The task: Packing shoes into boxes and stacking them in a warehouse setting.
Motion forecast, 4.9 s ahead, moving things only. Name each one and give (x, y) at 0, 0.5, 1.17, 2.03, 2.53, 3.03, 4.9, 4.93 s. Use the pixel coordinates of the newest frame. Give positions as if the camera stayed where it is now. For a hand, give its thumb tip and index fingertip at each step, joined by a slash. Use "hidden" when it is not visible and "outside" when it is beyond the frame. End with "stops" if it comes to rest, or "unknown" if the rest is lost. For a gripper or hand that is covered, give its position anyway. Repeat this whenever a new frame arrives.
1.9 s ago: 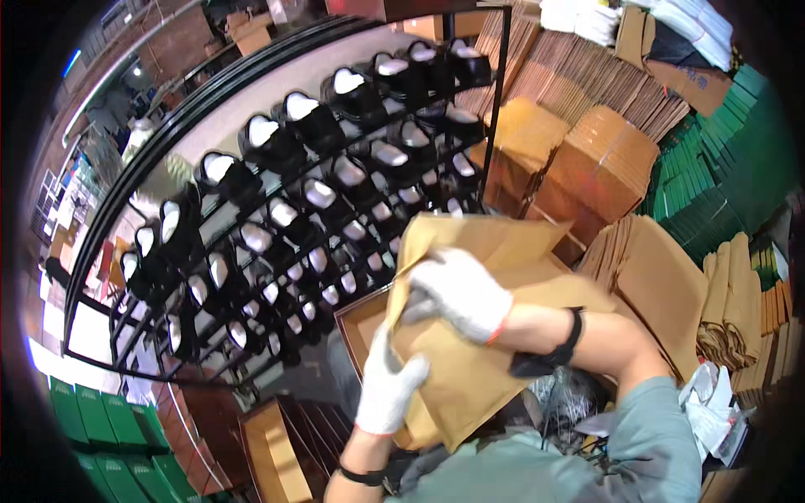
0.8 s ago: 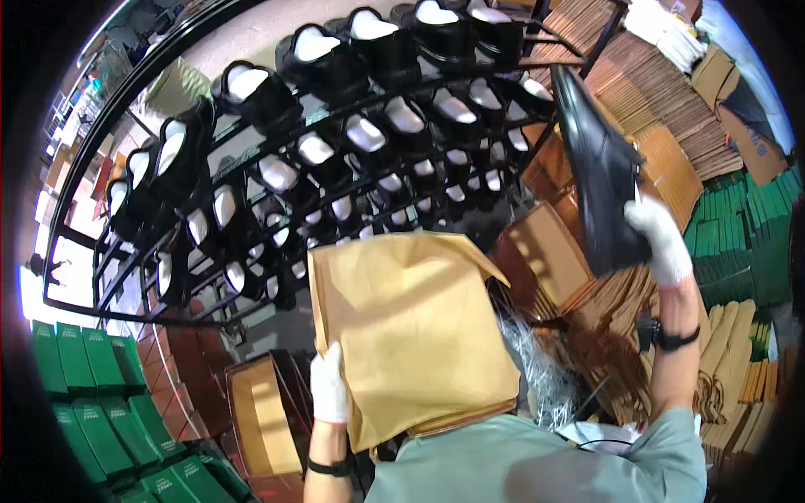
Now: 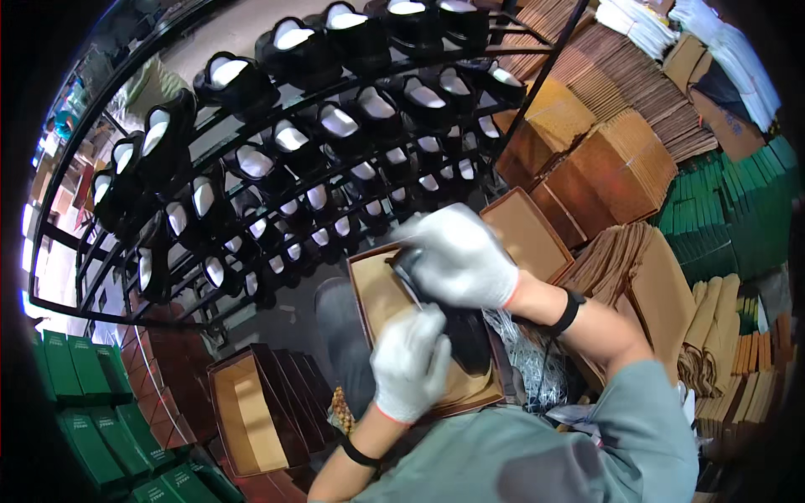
tan dust bag: (384, 289) (406, 300) hidden hidden hidden hidden hidden hidden
brown shoe box: (425, 329) (426, 323) (446, 333) (395, 340) (395, 340) hidden hidden hidden
orange patterned box lid: (526, 236) (543, 231) (444, 326) (397, 333) (397, 333) hidden hidden hidden
brown shoe box: (249, 412) (249, 412) (249, 412) (243, 396) (286, 292) (420, 286) (399, 332) (395, 331)
tan dust bag: hidden hidden hidden (665, 294) (669, 300) (638, 320) (407, 401) (404, 396)
pair of black leather shoes: (435, 25) (435, 25) (435, 25) (435, 25) (435, 25) (435, 25) (432, 301) (432, 305)
left hand: (447, 340)/(440, 314) (415, 335)/(391, 293) (387, 303)/(375, 273) (271, 372)/(246, 359) (282, 393)/(279, 368) (543, 307)/(527, 263) (387, 288)/(355, 237) (392, 290)/(361, 239)
right hand: (420, 259)/(407, 234) (543, 265)/(552, 264) (469, 292)/(465, 227) (505, 293)/(507, 265) (646, 312)/(646, 315) (553, 188)/(534, 192) (470, 185)/(480, 161) (486, 223)/(497, 196)

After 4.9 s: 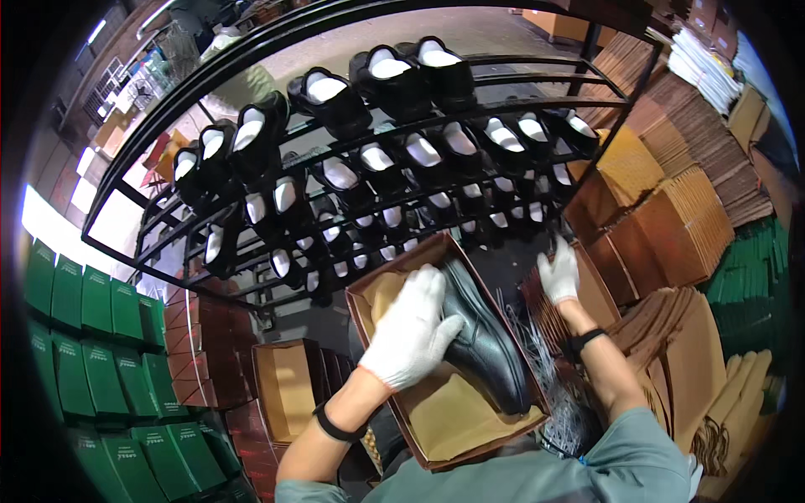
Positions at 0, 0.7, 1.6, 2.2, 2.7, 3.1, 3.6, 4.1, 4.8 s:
brown shoe box: (447, 355) hidden hidden hidden hidden outside outside outside hidden
orange patterned box lid: (585, 283) (471, 347) (491, 348) (504, 343) (511, 243) outside hidden hidden hidden
brown shoe box: (288, 392) (288, 392) (288, 392) (288, 392) (288, 392) (282, 388) (274, 383) (274, 364) (462, 437)
tan dust bag: hidden (692, 361) (692, 361) (692, 361) (692, 361) (694, 362) (696, 363) (699, 363) (489, 352)
left hand: (450, 318)/(431, 268) (446, 416)/(388, 362) (435, 271)/(430, 241) (453, 261)/(448, 237) (380, 230)/(422, 213) outside (319, 348)/(296, 325) (312, 382)/(298, 374) (449, 346)/(448, 330)
right hand: (544, 267)/(557, 243) (562, 375)/(575, 324) (530, 308)/(540, 237) (549, 308)/(559, 238) (634, 323)/(600, 194) unknown

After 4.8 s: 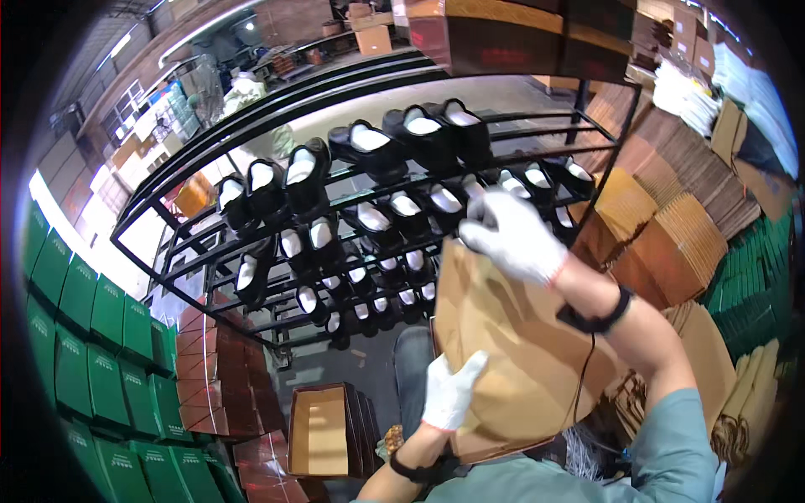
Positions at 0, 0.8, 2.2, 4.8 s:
brown shoe box: (497, 450) (497, 450) (488, 379) hidden
tan dust bag: (522, 352) (445, 365) (506, 417) hidden
pair of black leather shoes: (444, 135) (532, 238) (515, 354) hidden
left hand: (484, 358)/(481, 347) (380, 367)/(387, 368) (494, 365)/(485, 322) unknown
right hand: (468, 228)/(481, 219) (552, 277)/(549, 271) (578, 361)/(580, 362) (656, 253)/(662, 259)

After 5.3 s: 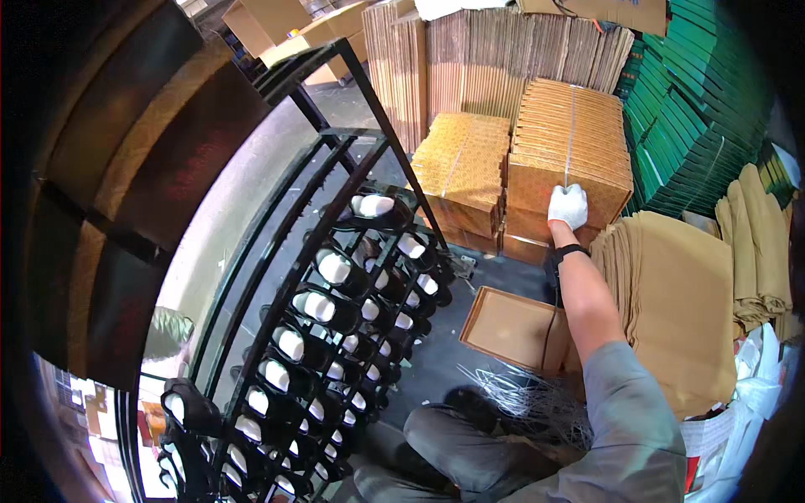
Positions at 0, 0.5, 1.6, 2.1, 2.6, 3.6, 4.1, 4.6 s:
bundle of orange box lids: (569, 151) (579, 159) (534, 222) (531, 274) (511, 271) (506, 287) (488, 279) (493, 288)
white plastic strap: (570, 138) (578, 141) hidden (508, 339) (468, 328) (509, 331) (526, 335) (554, 345)
right hand: (563, 189)/(568, 193) (572, 183)/(576, 190) (546, 112)/(550, 116) (496, 245)/(485, 225) (476, 248)/(474, 241) (541, 355)/(531, 346) (562, 234)/(551, 231) (531, 367)/(530, 357)

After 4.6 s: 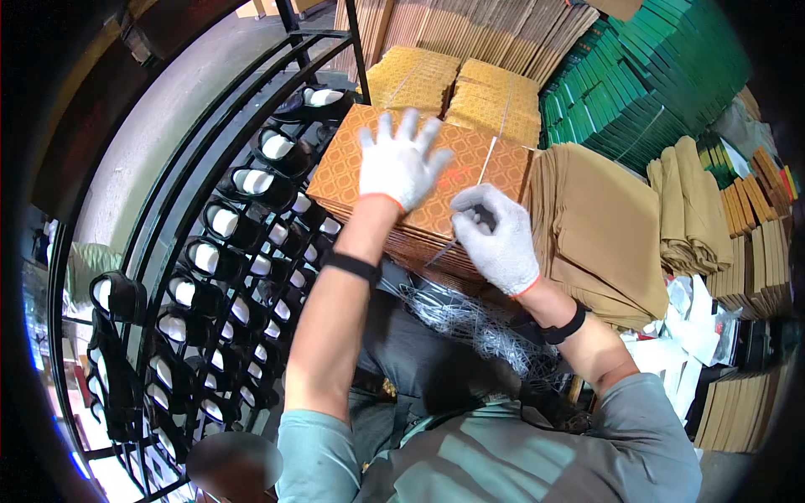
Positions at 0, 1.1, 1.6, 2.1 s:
bundle of orange box lids: (421, 189) (411, 191) (397, 184) (390, 179)
white plastic strap: (485, 170) (503, 182) (482, 171) (426, 325)
left hand: (439, 152)/(429, 121) (435, 157)/(426, 120) (414, 151)/(406, 115) (389, 141)/(376, 109)
right hand: (461, 220)/(460, 212) (538, 217)/(524, 220) (514, 213)/(503, 223) (479, 270)/(480, 268)

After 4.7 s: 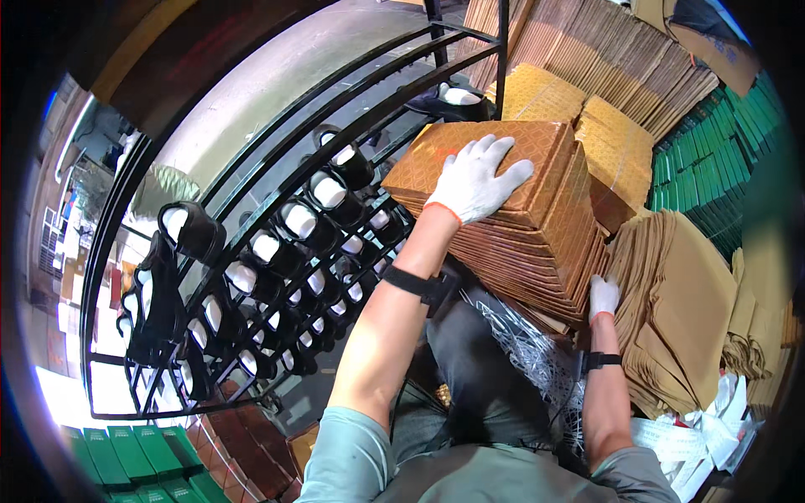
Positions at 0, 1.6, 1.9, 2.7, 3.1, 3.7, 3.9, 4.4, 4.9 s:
bundle of orange box lids: (503, 214) (452, 252) stops
brown shoe box: (304, 449) (304, 449) (312, 466) (378, 427) (345, 418) stops
tan dust bag: (689, 289) (689, 289) (689, 289) (654, 333) (419, 425) (363, 412) (360, 416) (355, 423) (302, 456)
pair of black leather shoes: hidden hidden hidden (155, 292) (155, 292) (161, 297) (161, 291) (164, 285) (333, 408)
left hand: (530, 168)/(505, 142) (352, 422)/(324, 417) (337, 466)/(327, 461) (346, 448)/(350, 430) (395, 416)/(393, 394) (360, 431)/(364, 426) (355, 436)/(360, 428) (345, 439)/(349, 427) (319, 455)/(325, 442)
right hand: (596, 276)/(604, 277) (570, 305)/(551, 304) (508, 363)/(503, 365) (654, 318)/(656, 321) (307, 331)/(319, 305) (130, 306)/(155, 265) (148, 305)/(159, 255) (145, 278)/(162, 246) (388, 430)/(386, 403)

